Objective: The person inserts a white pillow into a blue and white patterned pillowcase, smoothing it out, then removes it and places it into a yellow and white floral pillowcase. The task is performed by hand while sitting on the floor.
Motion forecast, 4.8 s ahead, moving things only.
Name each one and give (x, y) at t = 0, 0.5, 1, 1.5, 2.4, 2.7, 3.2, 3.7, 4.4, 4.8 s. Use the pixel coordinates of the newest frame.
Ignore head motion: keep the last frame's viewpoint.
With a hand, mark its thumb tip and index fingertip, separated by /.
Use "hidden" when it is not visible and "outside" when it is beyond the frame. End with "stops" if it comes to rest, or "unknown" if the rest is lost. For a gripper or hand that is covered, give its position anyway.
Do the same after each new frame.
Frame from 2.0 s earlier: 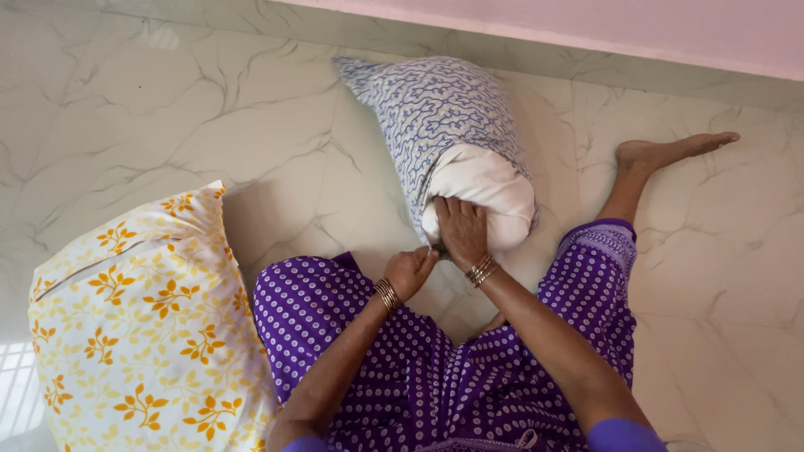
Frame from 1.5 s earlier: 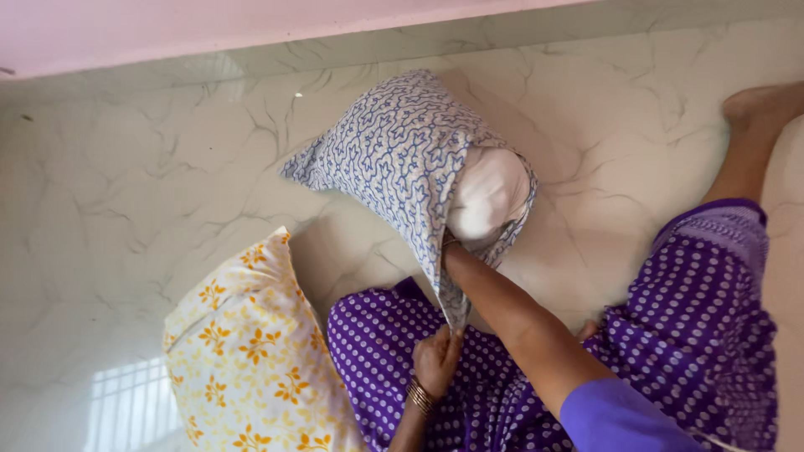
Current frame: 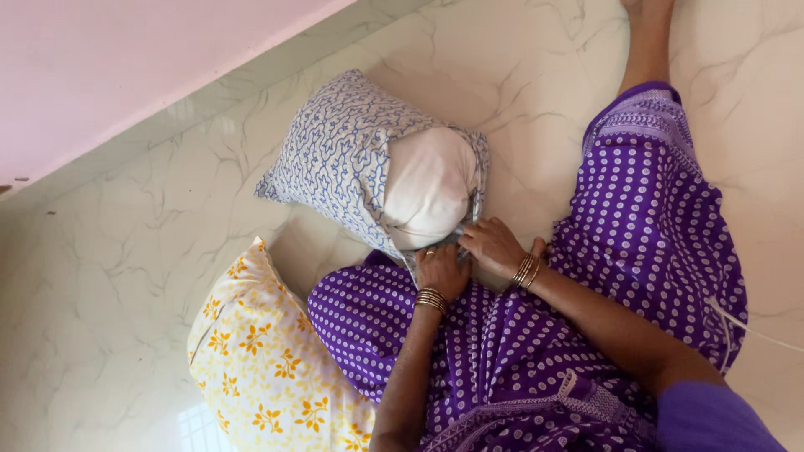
blue and white patterned pillowcase: (345, 153) (387, 169) (364, 150) (367, 189) (412, 178) (409, 171) (405, 138) (368, 91) (397, 123) (389, 149)
white pillow: (427, 186) (449, 220) (427, 183) hidden hidden hidden hidden (433, 158) (447, 171) (469, 158)
left hand: (468, 261)/(454, 254) (416, 280)/(405, 285) (436, 231)/(434, 233) (418, 257)/(417, 250) (384, 173)/(360, 158) (379, 175)/(356, 157) (386, 193)/(362, 177) (374, 222)/(389, 217) (420, 239)/(421, 253) (436, 269)/(435, 284)
right hand: (472, 249)/(466, 243) (524, 215)/(521, 213) (455, 166)/(461, 146) (493, 197)/(476, 194) (418, 139)/(417, 109) (420, 134)/(417, 107) (458, 52)/(466, 55) (444, 209)/(443, 202) (413, 226)/(422, 217) (403, 199)/(410, 196)

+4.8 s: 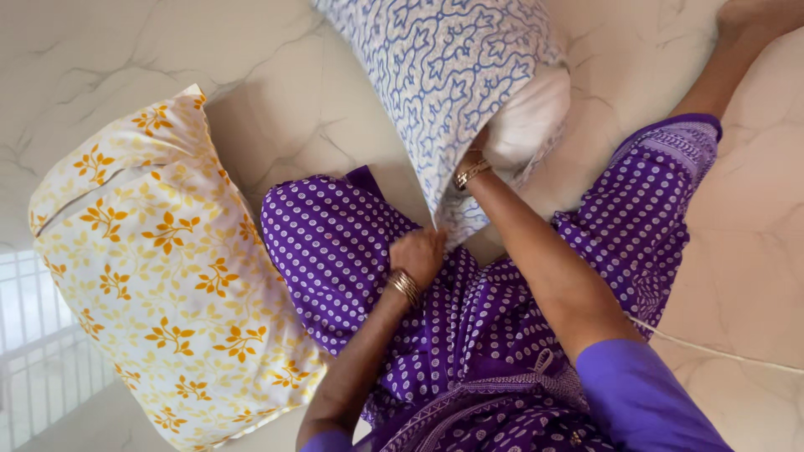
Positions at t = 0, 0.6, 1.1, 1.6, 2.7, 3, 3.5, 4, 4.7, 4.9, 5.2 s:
blue and white patterned pillowcase: (446, 69) (394, 50) (401, 72) (399, 70) (452, 45) (442, 43) (492, 44) (486, 35) (488, 29) (511, 26) outside
white pillow: (525, 123) (479, 111) (482, 117) (469, 114) (448, 132) (459, 148) (408, 162) (422, 146) (440, 126) (465, 121) (496, 116)
left hand: (443, 231)/(431, 244) (433, 239)/(419, 255) (457, 249)/(442, 260) (484, 185)/(483, 169) (455, 196)/(454, 162) (458, 196)/(473, 169) (447, 173)/(447, 166) (490, 135)/(483, 132) (396, 130)/(393, 142) (406, 170)/(395, 170) (412, 187)/(402, 191)
right hand: (430, 135)/(437, 135) (408, 141)/(411, 137) (512, 149)/(519, 142) (480, 164)/(481, 177) (527, 166)/(512, 169) (523, 147)/(516, 148) (512, 220)/(513, 220) (562, 203)/(561, 206) (424, 151)/(423, 148) (436, 98)/(447, 96) (436, 74)/(446, 75)

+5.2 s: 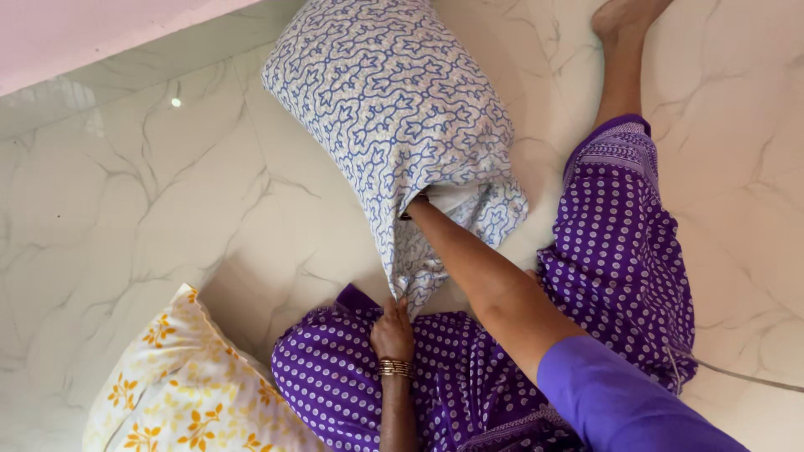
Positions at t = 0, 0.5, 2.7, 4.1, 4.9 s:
blue and white patterned pillowcase: (402, 119) (394, 131) (434, 204) (416, 186) (430, 195)
white pillow: (450, 198) (433, 194) hidden hidden hidden
left hand: (403, 300)/(396, 305) (396, 287)/(388, 294) (379, 202)/(369, 207) (419, 182)/(381, 155) (424, 200)/(392, 172)
right hand: (383, 188)/(392, 185) (394, 226)/(401, 223) unknown

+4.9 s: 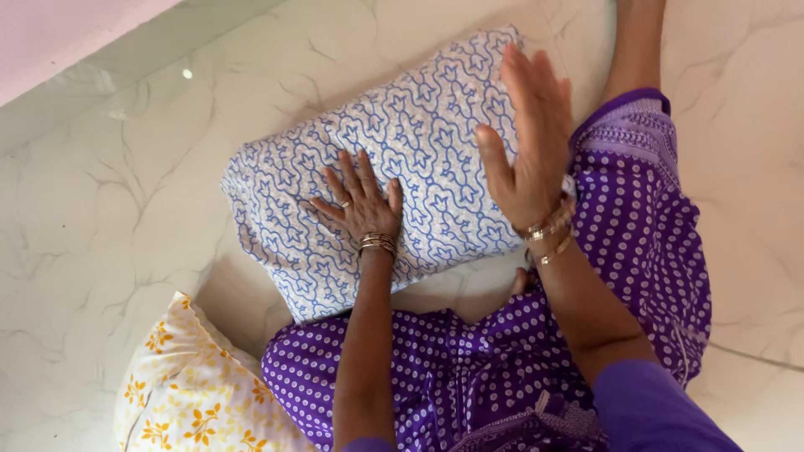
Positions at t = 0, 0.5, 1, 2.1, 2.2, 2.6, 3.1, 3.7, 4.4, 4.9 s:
blue and white patterned pillowcase: (400, 176) (408, 184) (403, 190) (407, 195) (406, 195) (414, 191) (416, 175) (401, 199) (399, 158) (396, 159)
left hand: (393, 181)/(361, 154) (398, 184)/(366, 161) (336, 189)/(294, 175) (304, 168)/(267, 155) (257, 146)/(210, 132) (291, 171)/(267, 163) (309, 167)/(286, 157) (313, 168)/(287, 154) (326, 187)/(293, 169) (316, 190)/(280, 176)
right hand: (481, 133)/(503, 82) (469, 152)/(480, 123) (486, 154)/(492, 128) (339, 169)/(336, 135) (338, 170)/(335, 137) (333, 171)/(330, 136) (344, 155)/(346, 122) (422, 96)/(429, 81) (413, 140)/(416, 109) (409, 138)/(409, 106)

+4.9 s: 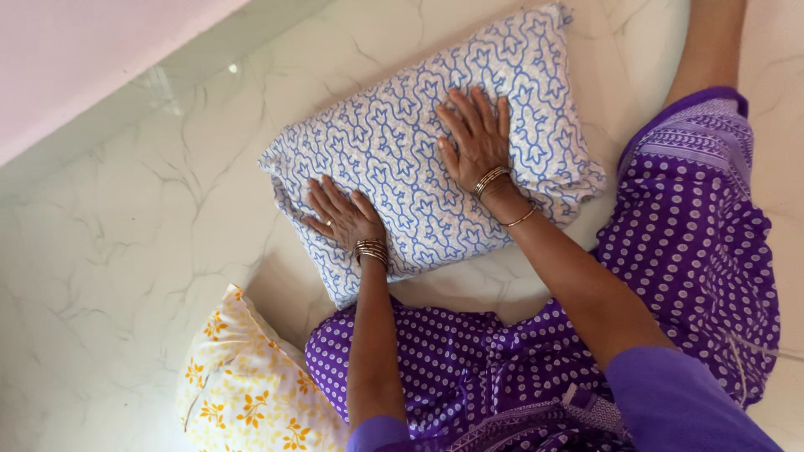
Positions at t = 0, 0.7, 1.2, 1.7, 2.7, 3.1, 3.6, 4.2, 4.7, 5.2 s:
blue and white patterned pillowcase: (430, 161) (434, 155) (420, 150) (425, 198) (344, 253) (415, 203) (433, 198) stops
left hand: (354, 192)/(322, 178) (331, 237)/(321, 238) (359, 249)/(350, 253) (352, 230)/(348, 231) (272, 256)/(247, 252) (375, 186)/(348, 167) (382, 188)/(356, 171) stops
right hand: (443, 142)/(443, 110) (597, 125)/(611, 110) (398, 153)/(409, 124) (485, 171)/(494, 158) (474, 178)/(478, 151) (380, 182)/(381, 148) (386, 187)/(386, 155) (459, 100)/(477, 74) (494, 145)/(515, 109) (499, 152)/(516, 124)

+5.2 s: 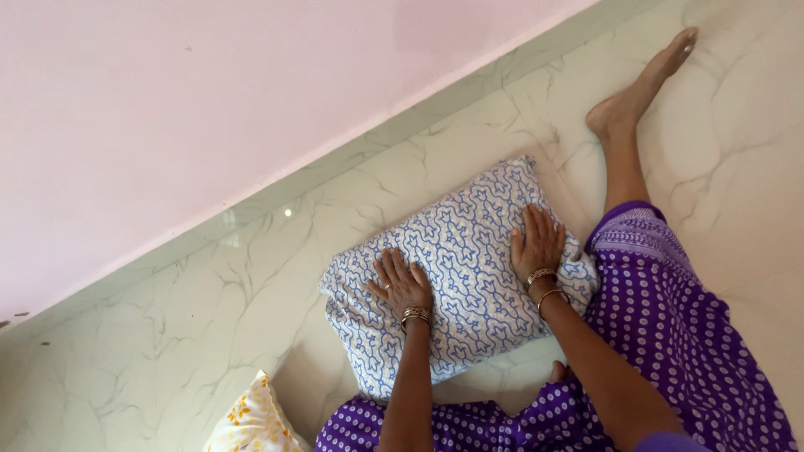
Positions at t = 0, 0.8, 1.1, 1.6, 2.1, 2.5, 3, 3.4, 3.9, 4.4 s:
blue and white patterned pillowcase: (459, 276) (452, 268) (444, 272) (450, 279) (457, 264) (467, 268) (465, 271) (463, 280) (443, 285) (442, 278)
left hand: (413, 264)/(394, 249) (429, 289)/(407, 269) (361, 226)/(328, 212) (369, 263)/(348, 259) (408, 280)/(380, 266) (410, 291)/(378, 279) (406, 291)/(381, 279) (406, 295)/(384, 280) (359, 338)/(337, 338) (351, 328)/(345, 338)
right hand: (515, 232)/(527, 210) (442, 241)/(448, 216) (443, 247)/(444, 222) (441, 250)/(438, 226) (399, 276)/(398, 250) (399, 286)/(397, 261) (463, 207)/(475, 184) (479, 223)/(487, 200) (529, 248)/(540, 224) (524, 243)/(549, 219)

